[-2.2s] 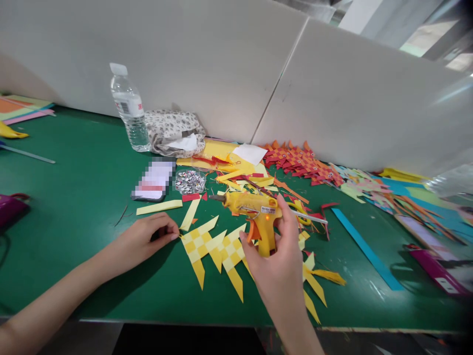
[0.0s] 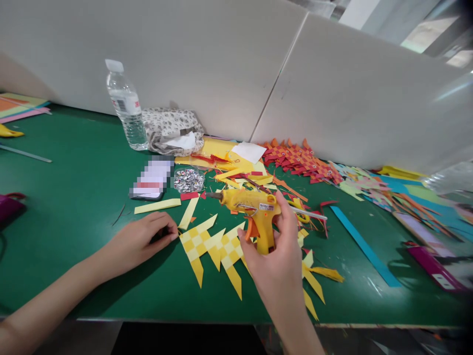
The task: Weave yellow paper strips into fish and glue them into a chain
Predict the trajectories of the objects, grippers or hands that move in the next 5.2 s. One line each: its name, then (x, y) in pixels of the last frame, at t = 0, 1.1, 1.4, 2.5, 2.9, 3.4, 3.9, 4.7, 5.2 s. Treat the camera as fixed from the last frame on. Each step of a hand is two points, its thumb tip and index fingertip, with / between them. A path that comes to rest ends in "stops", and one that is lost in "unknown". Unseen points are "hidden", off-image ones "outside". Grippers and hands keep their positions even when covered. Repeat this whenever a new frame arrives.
yellow hot glue gun: (256, 207) (249, 212) (231, 218) (212, 219) (211, 218) hidden hidden hidden hidden
left hand: (175, 235)/(174, 238) (173, 243)/(173, 231) (180, 209)/(187, 201) (265, 135)/(237, 175) (267, 135)/(237, 176) (271, 141)/(236, 180) (269, 143)/(236, 179) (263, 144)/(232, 180) (259, 147)/(230, 180)
right hand: (245, 228)/(279, 192) (243, 233)/(267, 192) (233, 235)/(244, 192) (218, 223)/(221, 228) (217, 222)/(222, 232) (218, 223)/(220, 232) (216, 223)/(219, 231) stops

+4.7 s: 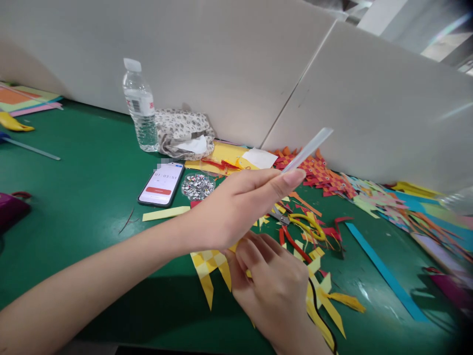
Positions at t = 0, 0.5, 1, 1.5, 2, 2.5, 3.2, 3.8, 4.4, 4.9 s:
yellow hot glue gun: hidden hidden hidden hidden hidden hidden (232, 244) (231, 242) (230, 229) (231, 230)
left hand: (313, 169)/(270, 207) (307, 171)/(267, 206) (304, 172)/(267, 207) (303, 173)/(265, 207) (310, 176)/(265, 208) (311, 176)/(266, 208) (313, 173)/(272, 211) (302, 167)/(298, 183) (278, 150)/(277, 142) (181, 171)/(190, 156)
right hand: (236, 246)/(235, 255) (234, 246)/(235, 254) (233, 247)/(235, 258) (235, 245)/(237, 254) (238, 248)/(236, 254) (238, 251)/(236, 259) (234, 245)/(235, 250) (235, 244)/(235, 243) (238, 240)/(246, 250) (235, 242)/(257, 264)

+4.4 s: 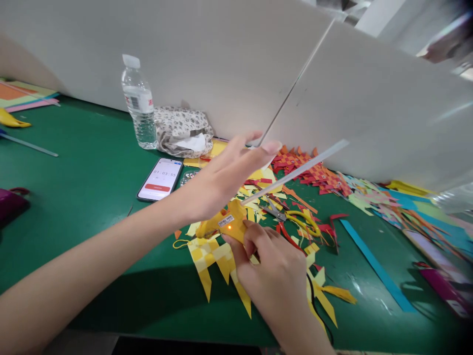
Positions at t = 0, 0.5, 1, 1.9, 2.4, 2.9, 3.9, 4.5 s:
yellow hot glue gun: (228, 223) (229, 225) (243, 224) (301, 234) (361, 254) (370, 268) (252, 247) (230, 241)
left hand: (273, 145)/(274, 139) (180, 166)/(189, 151) (187, 247)/(180, 225) (110, 227)/(100, 224) unknown
right hand: (235, 234)/(243, 243) (232, 236)/(253, 256) (244, 238)/(269, 264) (299, 250)/(331, 281) (355, 270)/(394, 311) (361, 288)/(398, 329) (252, 262)/(273, 289) (231, 257)/(249, 279)

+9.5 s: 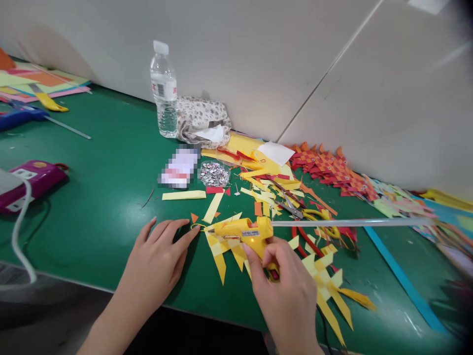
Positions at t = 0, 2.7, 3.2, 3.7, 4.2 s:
yellow hot glue gun: (250, 233) (349, 208) stops
yellow woven paper fish chain: (243, 256) (243, 256) (243, 256) (300, 274) (306, 267)
left hand: (182, 245)/(200, 228) (266, 250)/(243, 259) (216, 225)/(207, 210) (217, 252)/(207, 230) (221, 242)/(207, 236)

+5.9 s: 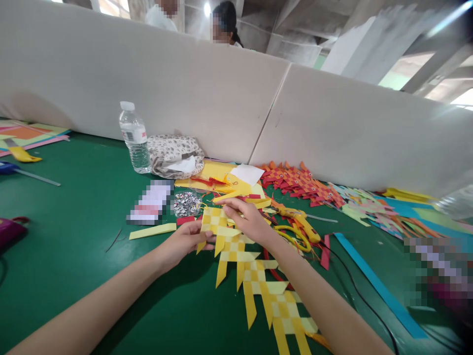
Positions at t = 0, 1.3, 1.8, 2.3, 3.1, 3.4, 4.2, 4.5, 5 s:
yellow woven paper fish chain: (253, 272) (248, 279) (251, 284) (251, 279) (251, 276) (253, 276) (248, 273) stops
right hand: (223, 210)/(216, 202) (216, 216)/(214, 221) (217, 245)/(219, 252) (222, 235)/(232, 225) (232, 231)/(232, 208) (231, 235)/(229, 209) (222, 236)/(225, 202) (232, 225)/(235, 195) (268, 192)/(269, 184)

